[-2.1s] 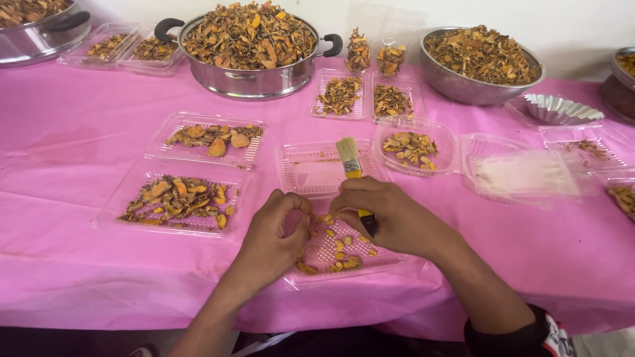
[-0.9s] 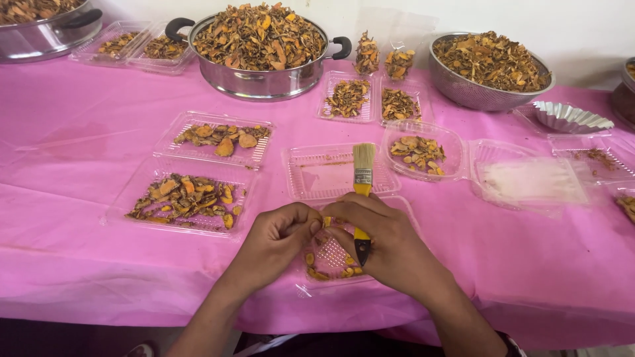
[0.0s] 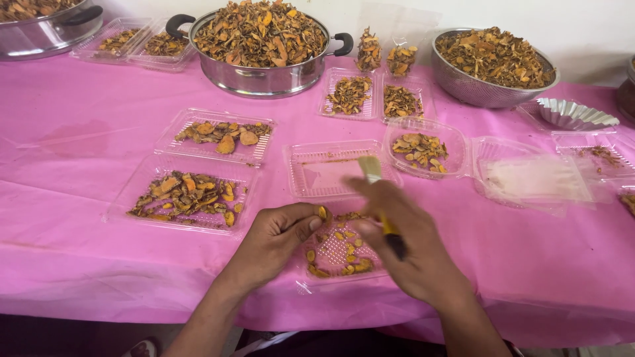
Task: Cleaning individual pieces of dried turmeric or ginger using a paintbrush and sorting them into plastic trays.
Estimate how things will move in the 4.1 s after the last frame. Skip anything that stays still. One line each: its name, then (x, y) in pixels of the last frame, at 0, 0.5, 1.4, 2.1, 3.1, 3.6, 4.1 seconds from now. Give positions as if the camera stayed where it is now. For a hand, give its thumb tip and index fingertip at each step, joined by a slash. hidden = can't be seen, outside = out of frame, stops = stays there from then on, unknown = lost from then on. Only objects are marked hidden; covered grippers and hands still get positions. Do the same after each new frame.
yellow-handled paintbrush: (382, 206) (388, 250) (371, 272) (382, 264) (387, 254) (434, 143) (430, 144)
left hand: (320, 220)/(333, 219) (320, 218)/(335, 213) (317, 216)/(333, 208) (319, 220)/(322, 221) (322, 229)/(324, 231) (314, 214)/(316, 207) (301, 222)/(318, 206)
right hand: (360, 225)/(345, 186) (409, 256)/(373, 232) (395, 289)/(369, 259) (403, 284)/(371, 263) (395, 259)/(369, 261) (415, 157)/(410, 153) (417, 163)/(396, 157)

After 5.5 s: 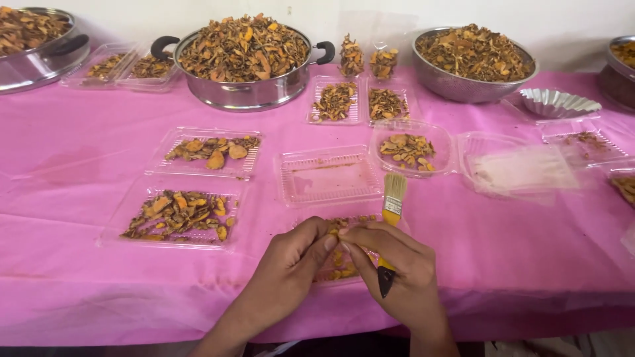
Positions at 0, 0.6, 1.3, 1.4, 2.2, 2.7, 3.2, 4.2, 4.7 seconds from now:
yellow-handled paintbrush: (389, 232) (418, 260) (417, 275) (413, 277) (418, 250) (414, 166) (396, 163) (354, 206) (382, 200)
dried turmeric piece: (338, 232) (323, 226) (328, 228) (329, 229) (320, 231) hidden hidden hidden hidden
left hand: (335, 239)/(336, 252) (315, 236)/(326, 234) (322, 231)/(309, 255) (324, 234)/(311, 258) (317, 238)/(314, 256) (312, 234)/(319, 236) (293, 230)/(301, 233) (316, 233)/(325, 236) (325, 235)/(318, 248)
right hand: (347, 246)/(342, 236) (449, 279)/(410, 238) (457, 304)/(419, 261) (454, 308)/(415, 265) (418, 265)/(399, 252) (389, 179)/(387, 173) (387, 181)/(362, 170) (328, 238)/(332, 240) (371, 210)/(355, 210)

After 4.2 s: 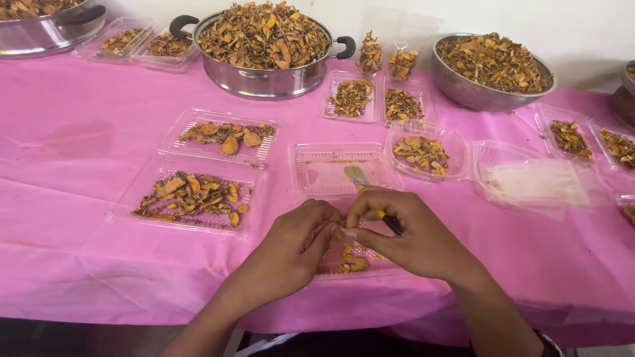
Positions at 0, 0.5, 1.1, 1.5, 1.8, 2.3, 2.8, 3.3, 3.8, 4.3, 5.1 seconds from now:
yellow-handled paintbrush: (374, 201) (407, 198) (410, 270) (377, 225) (381, 226) (407, 272) (410, 235) (432, 153) (406, 190) (368, 216) (398, 209)
dried turmeric piece: (342, 225) (348, 225) (343, 217) (351, 232) (355, 234) hidden hidden hidden hidden hidden hidden
left hand: (333, 226)/(341, 229) (340, 229)/(333, 241) (337, 217)/(329, 234) (344, 228)/(326, 244) (348, 240)/(339, 259) (335, 232)/(325, 249) (331, 224)/(323, 242) (330, 218)/(329, 223) (316, 225)/(318, 233) (316, 225)/(322, 231) (355, 238)/(359, 240)
right hand: (346, 232)/(350, 234) (396, 207)/(376, 206) (440, 309)/(399, 269) (362, 241)/(360, 229) (363, 235)/(361, 229) (423, 278)/(406, 246) (402, 245)/(389, 227) (412, 162)/(406, 156) (400, 206)/(374, 202) (360, 259)/(351, 261) (367, 235)/(361, 227)

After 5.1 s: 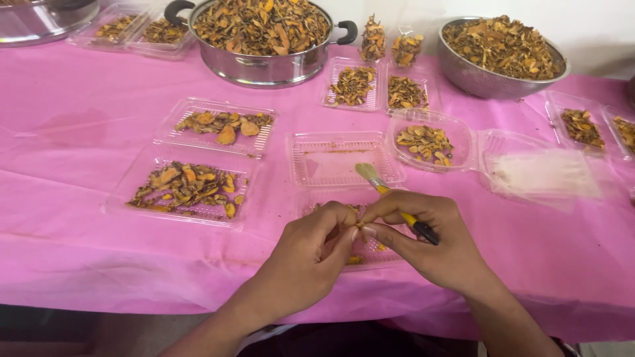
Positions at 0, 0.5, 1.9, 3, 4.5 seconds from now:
yellow-handled paintbrush: (397, 203) (431, 249) (375, 217) (392, 186) (378, 189)
dried turmeric piece: (359, 225) (337, 223) (348, 227) hidden hidden
left hand: (352, 234)/(357, 236) (339, 223)/(329, 238) (345, 243)/(335, 249) (335, 218)/(335, 220) (330, 218)/(331, 226)
right hand: (365, 230)/(359, 222) (459, 274)/(411, 230) (367, 233)/(361, 224) (371, 201)/(369, 200) (355, 217)/(347, 215)

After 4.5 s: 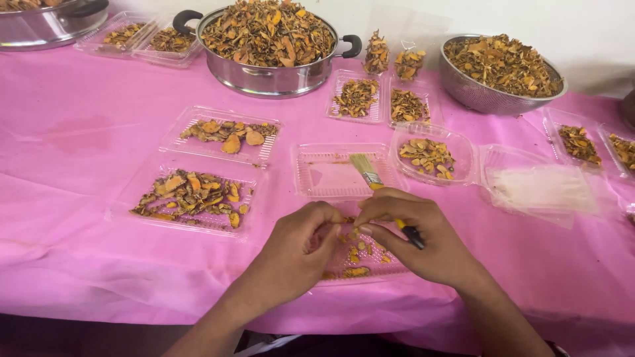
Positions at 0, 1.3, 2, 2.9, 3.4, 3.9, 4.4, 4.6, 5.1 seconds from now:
yellow-handled paintbrush: (387, 201) (431, 273) (412, 301) (421, 300) (426, 256) (440, 145) (411, 195) (399, 205) (409, 199)
left hand: (338, 228)/(339, 237) (342, 235)/(332, 248) (348, 236)/(341, 255) (347, 235)/(339, 254) (338, 235)/(339, 246) (327, 223)/(325, 232) (320, 227)/(320, 233) (319, 224)/(321, 233) (362, 234)/(362, 240)
right hand: (364, 229)/(355, 226) (460, 302)/(421, 283) (446, 342)/(416, 307) (445, 349)/(411, 300) (424, 274)/(405, 254) (415, 164)/(415, 158) (398, 226)/(378, 220) (386, 242)/(373, 240) (376, 229)/(372, 229)

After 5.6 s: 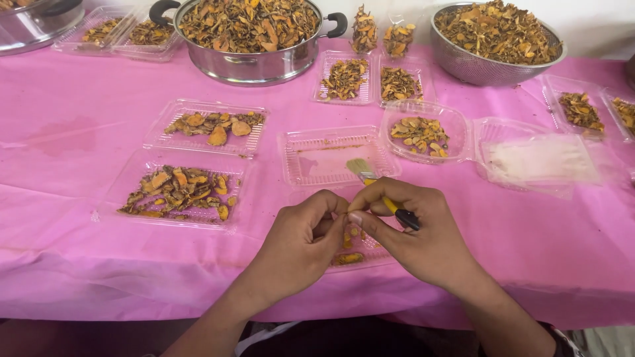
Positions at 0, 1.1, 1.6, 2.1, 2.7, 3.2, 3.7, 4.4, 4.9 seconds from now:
yellow-handled paintbrush: (383, 195) (360, 211) (385, 206) (388, 212) (439, 250) (410, 280) (402, 276) (406, 285) (422, 299)
dried turmeric piece: hidden hidden (351, 237) (351, 232) (341, 209) (335, 210) (333, 214) (332, 213) (336, 225)
left hand: (348, 220)/(346, 231) (327, 232)/(329, 239) (342, 239)/(343, 249) (345, 229)/(331, 251) (334, 218)/(323, 237) (332, 217)/(326, 235) (328, 227)/(318, 238) (324, 220)/(320, 237) (328, 223)/(313, 249)
right hand: (353, 215)/(351, 217) (354, 250)/(339, 251) (362, 237)/(357, 230) (367, 237)/(356, 234) (491, 298)/(450, 240) (454, 319)/(406, 270) (432, 289)/(400, 263) (447, 321)/(410, 277) (429, 295)/(394, 309)

